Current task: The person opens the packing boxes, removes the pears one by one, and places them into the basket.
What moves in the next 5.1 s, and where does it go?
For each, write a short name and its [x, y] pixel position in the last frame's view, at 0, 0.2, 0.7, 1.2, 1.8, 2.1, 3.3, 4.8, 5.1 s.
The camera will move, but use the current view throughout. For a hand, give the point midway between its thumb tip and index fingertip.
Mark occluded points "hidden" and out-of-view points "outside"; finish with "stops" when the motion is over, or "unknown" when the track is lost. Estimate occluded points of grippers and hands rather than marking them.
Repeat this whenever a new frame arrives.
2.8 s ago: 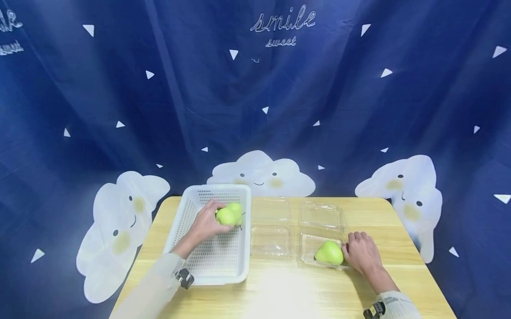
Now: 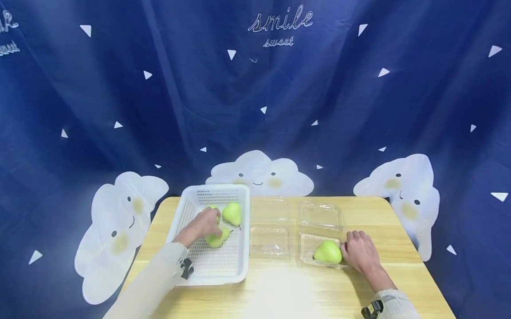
green pear: [328, 253] [328, 253] [328, 253] [328, 253] [328, 253] [328, 253] [330, 250] [317, 234] [313, 228]
left hand: [217, 225] [223, 218] [245, 205] [274, 211] [307, 232] [314, 236] [329, 253] [318, 235] [313, 229]

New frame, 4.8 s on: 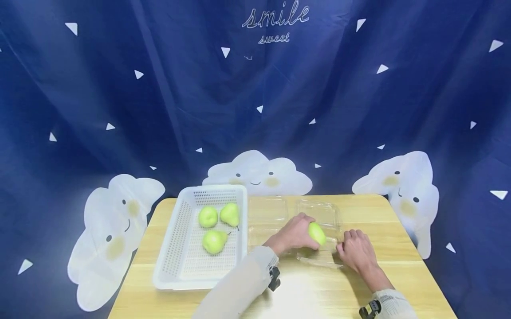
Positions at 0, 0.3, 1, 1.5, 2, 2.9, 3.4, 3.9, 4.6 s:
green pear: [315, 234] [311, 229] [294, 222] [286, 221] [273, 216] [243, 215] [228, 221] [227, 234] [231, 238]
left hand: [317, 235] [312, 230] [295, 223] [288, 222] [275, 217] [244, 216] [229, 222] [227, 233] [230, 238]

